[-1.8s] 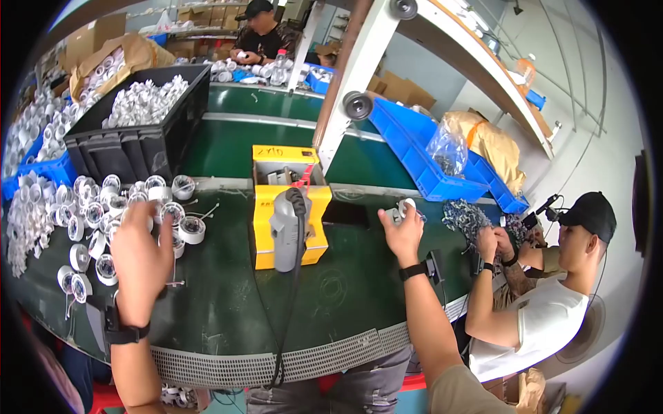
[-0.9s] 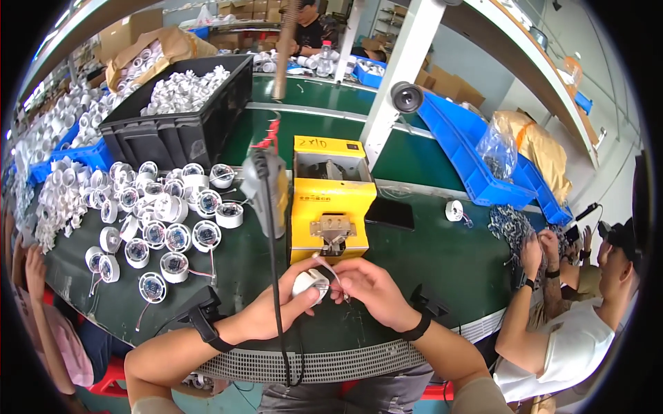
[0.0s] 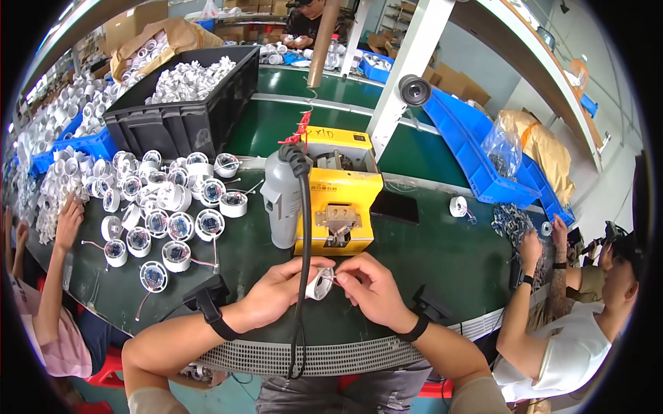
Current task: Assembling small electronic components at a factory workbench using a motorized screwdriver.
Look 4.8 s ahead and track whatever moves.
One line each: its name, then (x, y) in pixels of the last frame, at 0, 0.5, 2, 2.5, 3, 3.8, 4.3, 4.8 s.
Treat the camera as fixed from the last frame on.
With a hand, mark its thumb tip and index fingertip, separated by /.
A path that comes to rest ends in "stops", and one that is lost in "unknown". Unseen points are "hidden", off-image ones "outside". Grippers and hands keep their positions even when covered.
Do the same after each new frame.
white round housing with wires: (320, 283) (322, 281) (320, 298) (318, 284) (317, 282) (317, 282) (315, 282) (299, 297)
grey electric screwdriver: (283, 197) (283, 197) (290, 189) (424, 171) (420, 194) (400, 229) (405, 232) (342, 242)
left hand: (315, 267)/(332, 262) (315, 279)/(328, 252) (318, 290)/(326, 279) (318, 278)/(327, 268) (317, 277)/(326, 267) (316, 274)/(328, 268) (316, 274)/(326, 268) (301, 285)/(311, 277)
right hand: (337, 285)/(339, 283) (339, 287)/(334, 278) (271, 225)/(297, 182) (390, 172)/(397, 151) (381, 202)/(385, 181) (359, 244)/(361, 212) (364, 246)/(363, 214) (320, 271)/(316, 237)

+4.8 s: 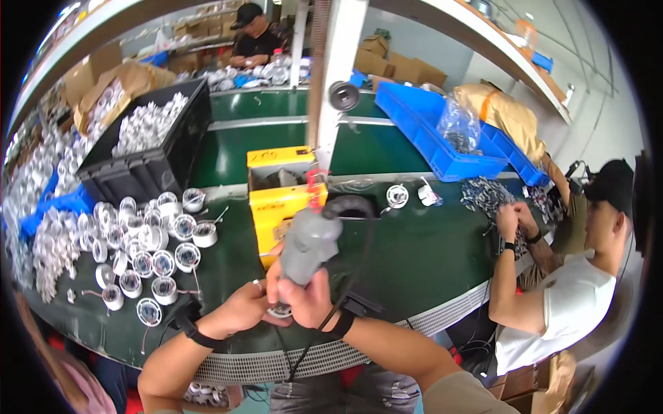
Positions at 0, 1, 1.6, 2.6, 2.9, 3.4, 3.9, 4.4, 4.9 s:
white round housing with wires: (397, 196) (397, 196) (397, 196) (397, 196) (397, 196) (397, 196) (397, 196) (396, 195) (319, 324)
grey electric screwdriver: (306, 250) (207, 206) (211, 251) (216, 250) (221, 250) (223, 246) (228, 239) (229, 219) (229, 219)
black smartphone: (352, 205) (340, 215) (341, 232) stops
left hand: (279, 296)/(288, 287) (196, 259)/(184, 227) (252, 285)/(242, 262) (255, 290)/(247, 271) (257, 290)/(248, 272) (258, 290)/(250, 273) (259, 287)/(251, 270) (240, 272)/(218, 239) (306, 314)/(317, 296)
right hand: (281, 281)/(277, 251) (338, 236)/(356, 213) (354, 261)/(348, 237) (352, 266)/(350, 244) (350, 266)/(348, 244) (355, 255)/(358, 234) (347, 258)/(346, 233) (389, 202)/(402, 185) (332, 322)/(321, 308)

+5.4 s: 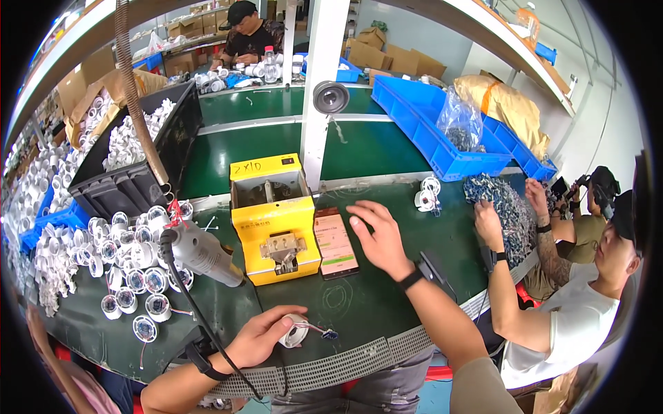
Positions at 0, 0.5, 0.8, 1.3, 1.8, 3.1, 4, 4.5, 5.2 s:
left hand: (289, 320)/(303, 312) (287, 321)/(301, 316) (287, 321)/(300, 315) (285, 323)/(297, 316) (288, 334)/(289, 317) unknown
right hand: (355, 223)/(352, 214) (355, 226)/(347, 223) (355, 227)/(347, 224) (348, 250)/(343, 245) (308, 338)/(303, 332) (353, 240)/(345, 232) (363, 241)/(364, 251) (357, 248)/(360, 245) (353, 242)/(345, 235)

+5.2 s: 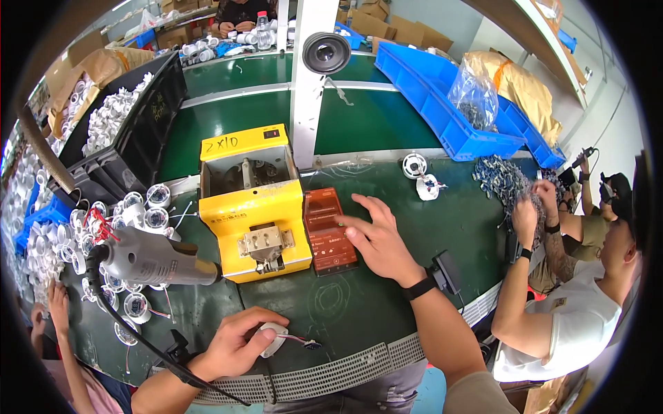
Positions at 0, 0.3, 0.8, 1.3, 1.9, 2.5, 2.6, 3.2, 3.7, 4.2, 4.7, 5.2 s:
left hand: (275, 333)/(281, 323) (273, 331)/(282, 325) (268, 340)/(276, 330) (270, 348)/(273, 330) (270, 329)/(278, 321) unknown
right hand: (352, 230)/(343, 220) (357, 227)/(348, 213) (343, 266)/(339, 257) (293, 356)/(287, 346) (349, 219)/(346, 207) (352, 214)/(345, 209) (352, 214)/(344, 208) (339, 263)/(333, 258) (300, 317)/(302, 313) (344, 245)/(338, 236) (345, 242)/(338, 234) (305, 313)/(297, 306)

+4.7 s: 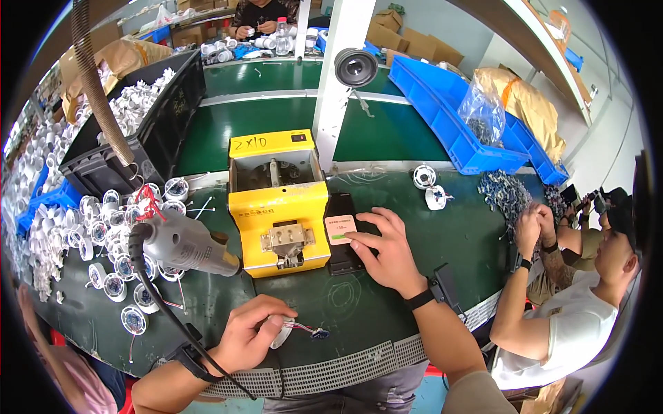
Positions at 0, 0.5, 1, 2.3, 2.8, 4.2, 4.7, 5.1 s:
white round housing with wires: (280, 330) (277, 332) (277, 330) (287, 314) (277, 304) (288, 320) stops
left hand: (280, 318)/(290, 315) (278, 321)/(288, 317) (277, 321)/(286, 312) (284, 334)/(298, 309) (273, 315)/(285, 302) (276, 319)/(295, 305) stops
right hand: (358, 245)/(352, 237) (319, 309)/(312, 302) (305, 336)/(298, 334) (310, 314)/(313, 326) (307, 312)/(305, 297) (361, 206)/(355, 194) (327, 218)/(359, 188) (328, 227)/(357, 200)

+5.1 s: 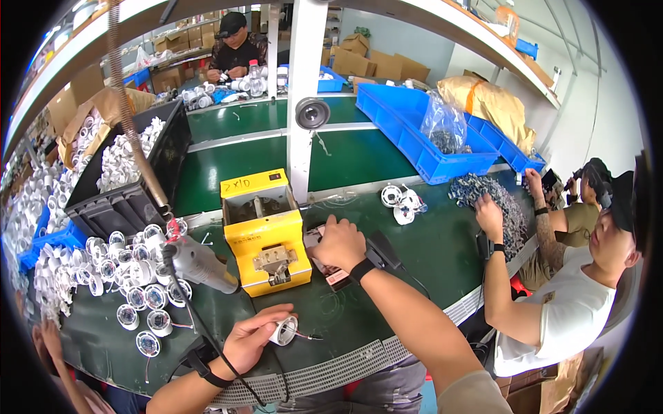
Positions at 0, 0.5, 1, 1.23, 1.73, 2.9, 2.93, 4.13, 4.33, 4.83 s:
white round housing with wires: (284, 329) (284, 328) (286, 329) (285, 330) (283, 329) (266, 312) (265, 311) (285, 317) stops
grey electric screwdriver: (201, 265) (201, 265) (201, 265) (201, 265) (201, 265) (201, 265) (201, 265) (201, 265) (201, 265) (310, 227)
left hand: (272, 326)/(287, 315) (277, 324)/(291, 314) (282, 325)/(296, 316) (282, 326)/(296, 316) (279, 325)/(293, 315) (253, 311)/(248, 279) (252, 312)/(247, 279) (288, 328)/(273, 291) (284, 324)/(279, 299) (279, 315)/(282, 297)
right hand: (310, 249)/(333, 222) (311, 249)/(335, 231) (323, 239)/(338, 229) (320, 239)/(336, 229) (317, 226)/(341, 225) (300, 313)/(289, 297) (299, 315)/(289, 302) (292, 319)/(290, 302) (283, 309)/(284, 291) (263, 255)/(287, 200)

